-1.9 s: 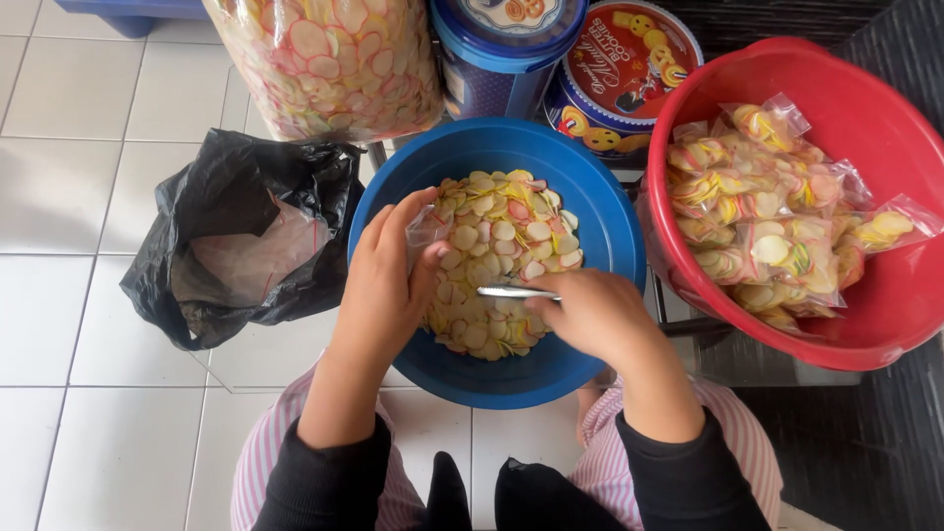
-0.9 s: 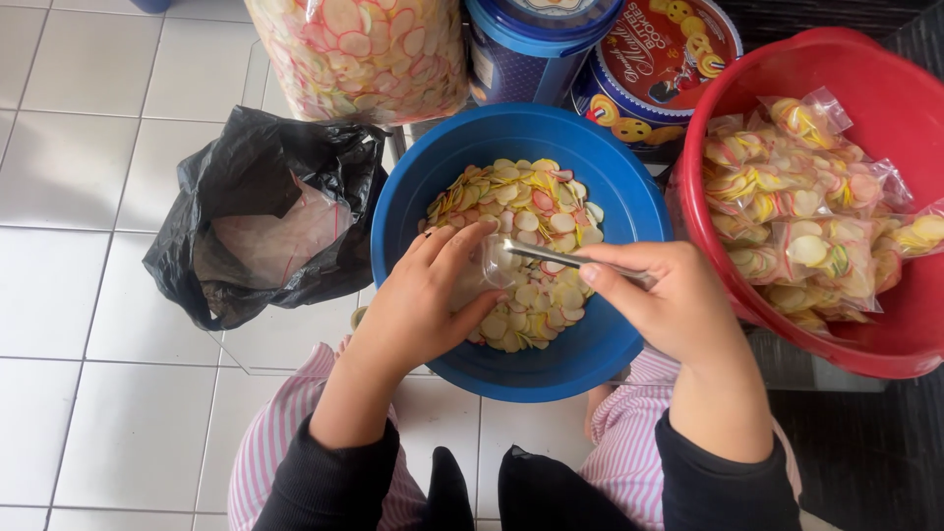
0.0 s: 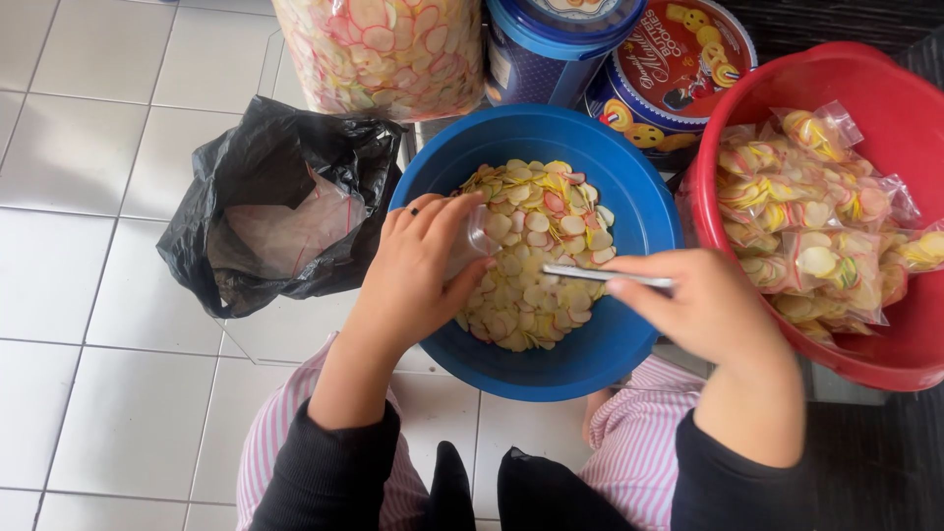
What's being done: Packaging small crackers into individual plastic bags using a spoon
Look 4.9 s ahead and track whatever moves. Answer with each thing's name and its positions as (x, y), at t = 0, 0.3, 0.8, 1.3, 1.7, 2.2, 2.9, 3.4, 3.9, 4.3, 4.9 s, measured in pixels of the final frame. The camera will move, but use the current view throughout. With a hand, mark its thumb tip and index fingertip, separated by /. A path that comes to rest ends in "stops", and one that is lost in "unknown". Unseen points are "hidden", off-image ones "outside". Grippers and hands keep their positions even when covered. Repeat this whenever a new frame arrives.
metal tongs: (605, 276) (622, 278) (609, 283) (618, 276) (586, 297) (546, 279) (619, 286) (621, 263) (570, 271) (626, 272) (623, 247)
small clear zip bag: (474, 239) (515, 274) (522, 284) (512, 268) (482, 245) (477, 237) (526, 269) (495, 241) (497, 247) (492, 255) (489, 252)
left hand: (486, 263)/(479, 200) (526, 302)/(528, 235) (533, 311)/(531, 245) (532, 297)/(522, 231) (511, 279)/(503, 199) (508, 271)/(492, 191) (544, 294)/(550, 230) (534, 266)/(508, 192) (537, 272)/(509, 195) (503, 283)/(505, 215) (523, 274)/(512, 205)
right hand: (613, 288)/(608, 264) (630, 288)/(620, 265) (616, 291)/(601, 268) (631, 291)/(623, 261) (590, 307)/(586, 293) (552, 285)/(554, 285) (622, 296)/(610, 269) (620, 278)/(627, 253) (568, 276)/(574, 275) (634, 282)/(622, 259) (630, 260)/(625, 235)

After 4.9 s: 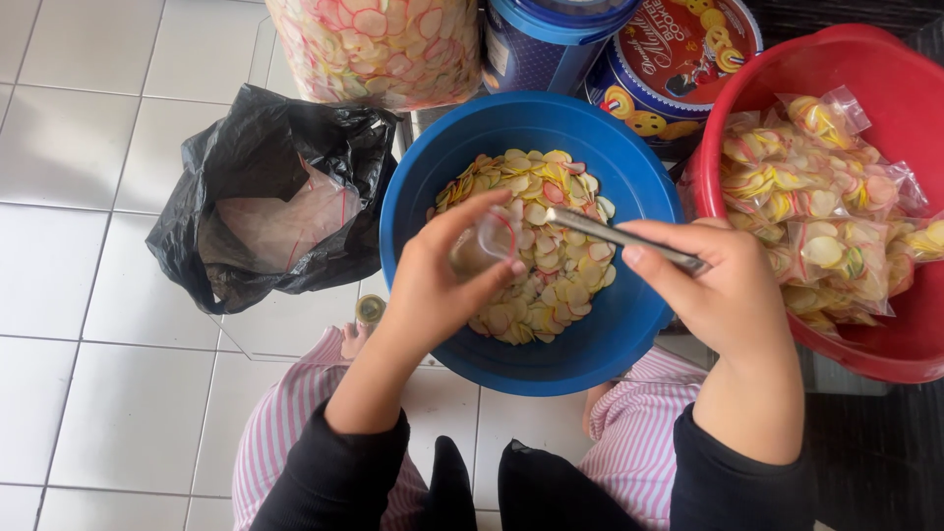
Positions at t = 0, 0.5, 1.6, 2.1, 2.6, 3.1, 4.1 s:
metal tongs: (622, 239) (565, 246) (595, 283) (562, 243) (555, 218) (615, 246) (565, 217)
small clear zip bag: (485, 245) (471, 229) (518, 282) (441, 207) (448, 220) (487, 237) (451, 223)
left hand: (521, 267)/(509, 196) (499, 256)/(483, 176) (545, 301)/(567, 227) (463, 227)/(449, 154) (475, 250)/(457, 170) (521, 262)/(504, 189) (496, 237)/(456, 170)
right hand: (629, 253)/(624, 227) (565, 255)/(570, 254) (596, 297)/(583, 264) (571, 261)/(554, 224) (589, 238)/(565, 212) (644, 265)/(626, 232) (579, 233)/(572, 228)

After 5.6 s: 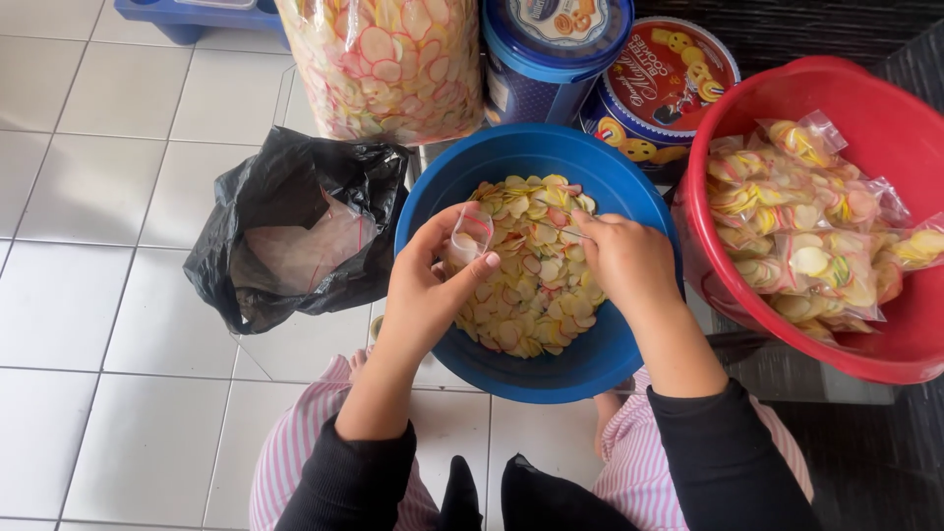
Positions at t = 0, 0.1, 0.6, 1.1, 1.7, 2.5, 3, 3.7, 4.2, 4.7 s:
metal tongs: (578, 226) (580, 217) (622, 240) (582, 266) (589, 277) (579, 271) (592, 284) (599, 270) (581, 269) (805, 248)
small clear zip bag: (466, 242) (468, 243) (482, 250) (507, 256) (507, 264) (526, 294) (565, 265) (550, 283) (548, 281) (702, 207)
left hand: (501, 257)/(476, 204) (499, 259)/(476, 209) (510, 266)/(481, 205) (522, 276)/(510, 214) (531, 281)/(525, 226) (503, 259)/(547, 224) (523, 254)/(548, 239) (541, 283)/(545, 259) (523, 267)/(518, 257) (487, 248)/(477, 200)
right hand: (587, 244)/(578, 231) (587, 238)/(577, 226) (634, 259)/(628, 222) (598, 285)/(589, 252) (605, 297)/(591, 264) (562, 283)/(567, 264) (610, 286)/(607, 273) (581, 282)/(587, 285) (577, 278)/(580, 260) (760, 211)/(780, 205)

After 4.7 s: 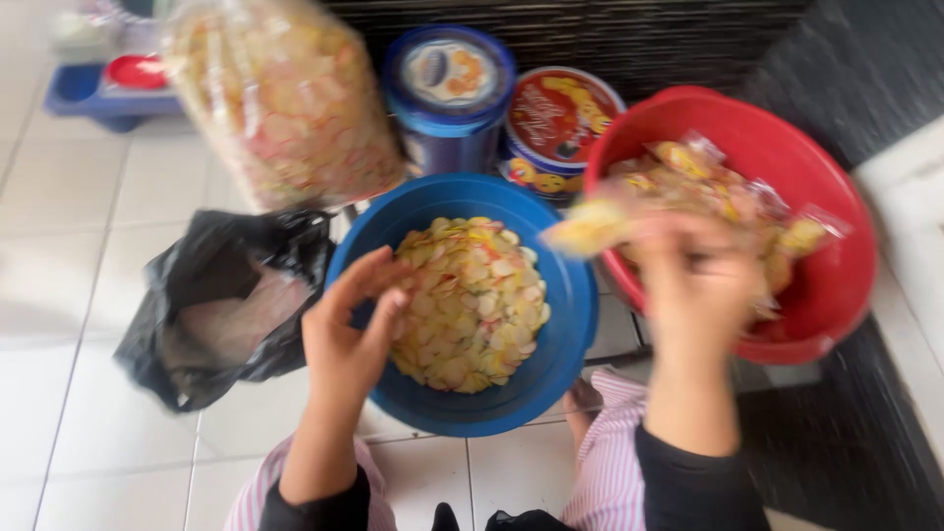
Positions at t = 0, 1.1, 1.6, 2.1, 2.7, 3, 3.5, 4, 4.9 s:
metal tongs: (681, 251) (468, 318) (501, 312) (507, 315) (516, 308) (496, 336) (525, 253) (492, 232) (488, 237)
small clear zip bag: hidden (251, 294) (441, 293) (477, 299) (475, 328) (472, 317) (445, 318) (411, 302) (419, 297)
left hand: (405, 292)/(388, 250) (222, 301)/(223, 279) (450, 332)/(430, 292) (464, 326)/(455, 347) (494, 346)/(471, 305) (479, 342)/(473, 293) (472, 347)/(442, 282) (435, 328)/(409, 274) (435, 318)/(413, 269)
right hand: (641, 224)/(654, 217) (476, 330)/(470, 314) (473, 319)/(475, 310) (486, 332)/(494, 329) (483, 326)/(495, 331) (503, 338)/(479, 323) (533, 278)/(528, 262) (497, 247)/(506, 246) (503, 248)/(507, 241)

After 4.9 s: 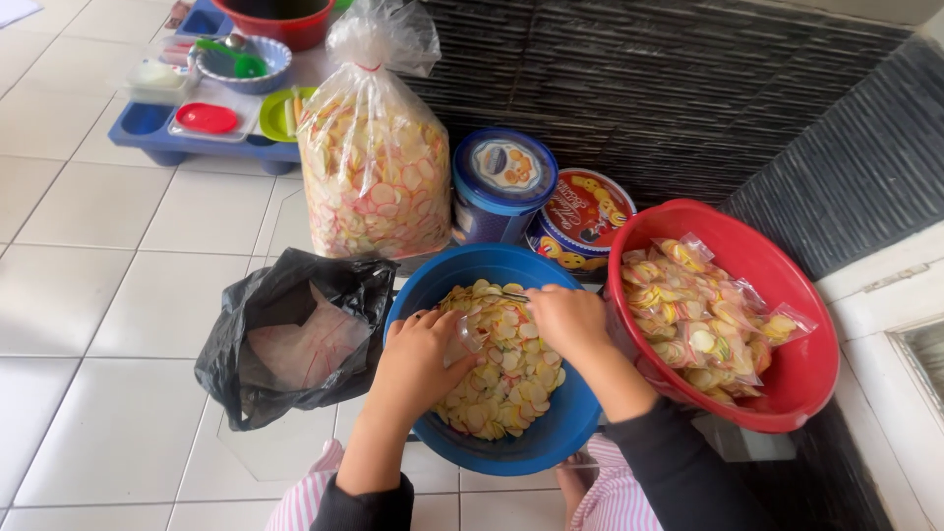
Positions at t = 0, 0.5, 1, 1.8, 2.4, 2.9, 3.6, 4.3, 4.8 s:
metal tongs: (516, 296) (546, 346) (516, 293) (554, 313) (550, 287) (538, 302) (529, 342) (543, 313) (572, 345)
small clear zip bag: (463, 341) (491, 349) (446, 314) (473, 329) (446, 314) (455, 318) (471, 324) (475, 320) (484, 332)
left hand: (477, 360)/(459, 316) (505, 372)/(503, 316) (475, 326)/(451, 279) (490, 351)/(474, 298) (475, 322)/(454, 278) (483, 327)/(461, 281) (500, 338)/(484, 292) (500, 331)/(478, 282) (492, 353)/(477, 304)
right hand: (530, 307)/(532, 301) (553, 351)/(543, 339) (519, 308)/(518, 292) (564, 312)/(550, 303) (555, 295)/(556, 282) (547, 310)/(545, 301) (537, 353)/(530, 330) (544, 322)/(543, 305) (580, 357)/(576, 340)

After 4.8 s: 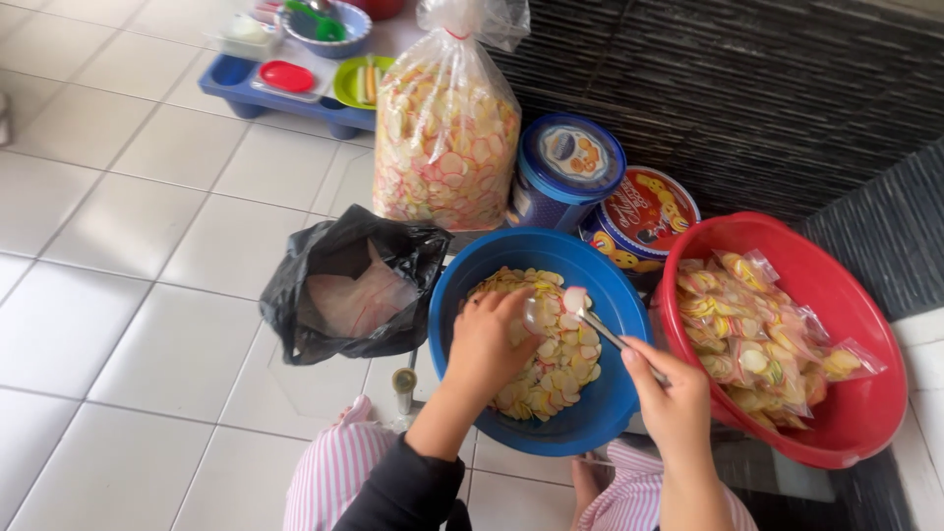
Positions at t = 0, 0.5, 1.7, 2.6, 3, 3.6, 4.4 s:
metal tongs: (619, 342) (646, 401) (592, 421) (593, 354) (585, 372) (565, 330) (587, 343)
small clear zip bag: (533, 317) (578, 360) (519, 410) (499, 371) (518, 373) (493, 380) (490, 362)
left hand: (538, 339)/(529, 289) (599, 385)/(590, 332) (535, 432)/(517, 381) (524, 388)/(501, 342) (554, 388)/(525, 337) (522, 392)/(500, 350) (513, 379)/(488, 334)
right hand: (627, 355)/(623, 339) (655, 416)/(652, 392) (585, 431)/(600, 427) (596, 370)/(594, 343) (589, 390)/(585, 358) (567, 344)/(565, 333) (585, 350)/(586, 329)

